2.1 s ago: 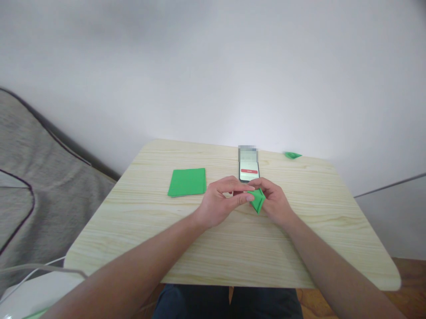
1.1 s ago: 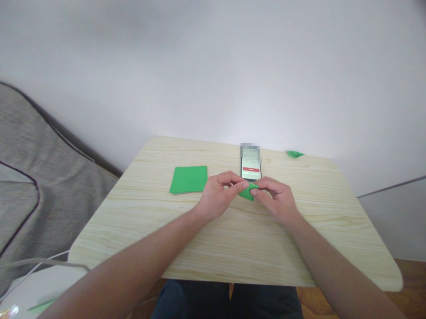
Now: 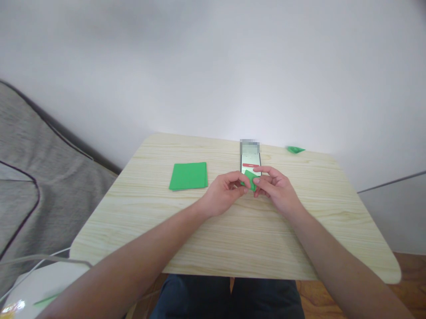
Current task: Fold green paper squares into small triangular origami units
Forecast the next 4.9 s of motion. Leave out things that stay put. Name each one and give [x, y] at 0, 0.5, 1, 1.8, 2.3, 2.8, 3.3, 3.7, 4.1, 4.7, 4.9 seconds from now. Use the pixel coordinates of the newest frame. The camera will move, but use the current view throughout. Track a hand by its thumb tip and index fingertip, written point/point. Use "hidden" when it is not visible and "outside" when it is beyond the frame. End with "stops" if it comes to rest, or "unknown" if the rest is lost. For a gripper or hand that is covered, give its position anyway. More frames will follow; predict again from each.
green paper origami piece: [252, 180] [251, 178] [248, 178] [249, 189] [249, 192] [249, 194] [249, 197] [247, 197] [250, 198] [249, 193] [249, 186]
left hand: [251, 190]/[251, 189] [253, 191]/[250, 187] [249, 183]/[247, 176] [251, 182]/[248, 185] [250, 182]/[247, 186] [252, 184]/[248, 189] [253, 187]/[249, 191] [253, 188]/[249, 191] [253, 189]/[250, 192] [253, 189]/[247, 190] [252, 185]/[246, 186]
right hand: [255, 181]/[253, 171] [254, 187]/[254, 174] [255, 186]/[254, 180] [255, 186]/[255, 186] [256, 188]/[255, 188] [256, 190]/[256, 192] [256, 191]/[255, 193] [254, 191]/[255, 195] [255, 189]/[254, 190] [253, 189]/[254, 189] [255, 187]/[253, 185]

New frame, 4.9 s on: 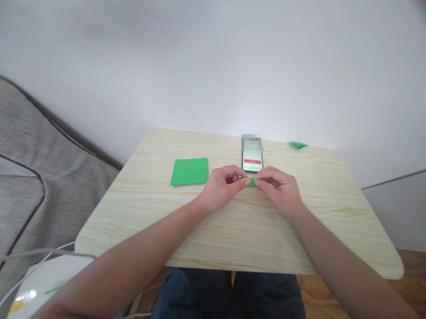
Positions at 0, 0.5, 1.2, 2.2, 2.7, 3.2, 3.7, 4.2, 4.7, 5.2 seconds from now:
left hand: [253, 181]/[247, 181] [251, 181]/[247, 181] [250, 179]/[247, 176] [251, 178]/[243, 188] [252, 177]/[242, 190] [254, 180]/[243, 190] [252, 180]/[245, 191] [252, 176]/[244, 189] [254, 185]/[245, 196] [250, 182]/[240, 192]
right hand: [257, 182]/[255, 181] [256, 180]/[253, 178] [258, 177]/[256, 176] [259, 175]/[261, 180] [257, 178]/[259, 188] [257, 178]/[257, 187] stops

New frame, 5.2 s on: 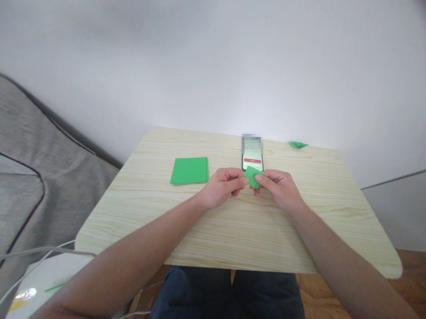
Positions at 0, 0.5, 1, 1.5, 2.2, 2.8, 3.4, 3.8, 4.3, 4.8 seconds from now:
green paper origami piece: [253, 177] [252, 172] [251, 178] [251, 180] [249, 176] [248, 179] [259, 197] [256, 205] stops
left hand: [250, 181]/[239, 191] [252, 180]/[241, 191] [252, 179]/[248, 179] [249, 183]/[248, 182] [250, 179]/[248, 176] [250, 184]/[242, 188] [251, 198]/[254, 200] [250, 212]/[256, 210] [254, 209]/[254, 210] [250, 203]/[249, 206]
right hand: [255, 178]/[255, 187] [255, 180]/[256, 186] [257, 180]/[259, 183] [257, 181]/[258, 180] [256, 181]/[256, 183] [255, 183]/[256, 184] [269, 202]/[262, 198] [266, 212]/[260, 212] [266, 211]/[261, 209] [266, 208]/[264, 206]

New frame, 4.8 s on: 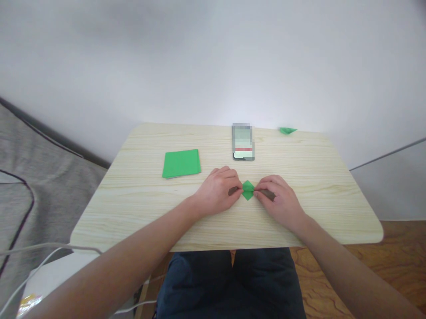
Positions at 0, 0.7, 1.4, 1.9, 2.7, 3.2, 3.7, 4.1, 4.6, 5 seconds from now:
green paper origami piece: [248, 190] [248, 190] [248, 190] [248, 189] [247, 190] [246, 188] [247, 189] [245, 190] [235, 179] [231, 157]
left hand: [241, 189]/[241, 193] [242, 184]/[238, 188] [244, 187]/[240, 187] [243, 186]/[239, 187] [240, 186]/[244, 186] [237, 188]/[240, 189] [237, 190]/[241, 188] [238, 189]/[240, 186] [237, 169]/[235, 174] [234, 164]/[229, 155]
right hand: [257, 193]/[255, 191] [254, 187]/[257, 190] [254, 187]/[257, 190] [257, 188]/[256, 185] [253, 187]/[251, 184] [249, 185]/[251, 185] [249, 186]/[250, 178] [248, 186]/[250, 182] [241, 179]/[246, 178] [235, 162]/[238, 161]

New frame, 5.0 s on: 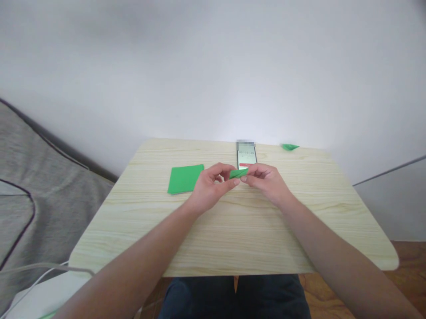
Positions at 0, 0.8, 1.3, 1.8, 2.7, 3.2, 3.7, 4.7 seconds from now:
green paper origami piece: [238, 174] [241, 173] [240, 173] [240, 176] [241, 178] [243, 176] [245, 179] [244, 181]
left hand: [241, 181]/[236, 172] [238, 181]/[235, 175] [238, 178]/[233, 178] [239, 180]/[231, 182] [237, 182]/[233, 181] [237, 181]/[238, 186] [239, 182]/[238, 187] [240, 182]/[235, 188]
right hand: [242, 179]/[245, 178] [246, 183]/[246, 179] [248, 178]/[248, 178] [246, 179]/[248, 180] [242, 181]/[243, 185] [244, 180]/[246, 183] [244, 184]/[246, 190] [244, 180]/[247, 190]

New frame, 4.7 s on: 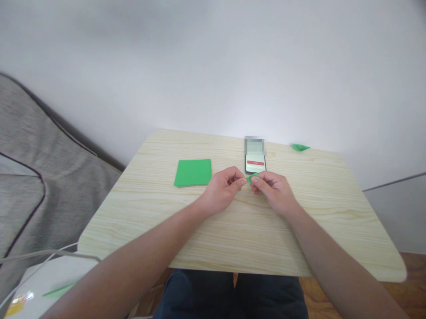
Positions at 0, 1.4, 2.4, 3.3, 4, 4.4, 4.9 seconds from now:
right hand: [253, 179]/[254, 188] [252, 183]/[251, 191] [254, 186]/[253, 173] [253, 183]/[252, 179] [252, 184]/[249, 180] stops

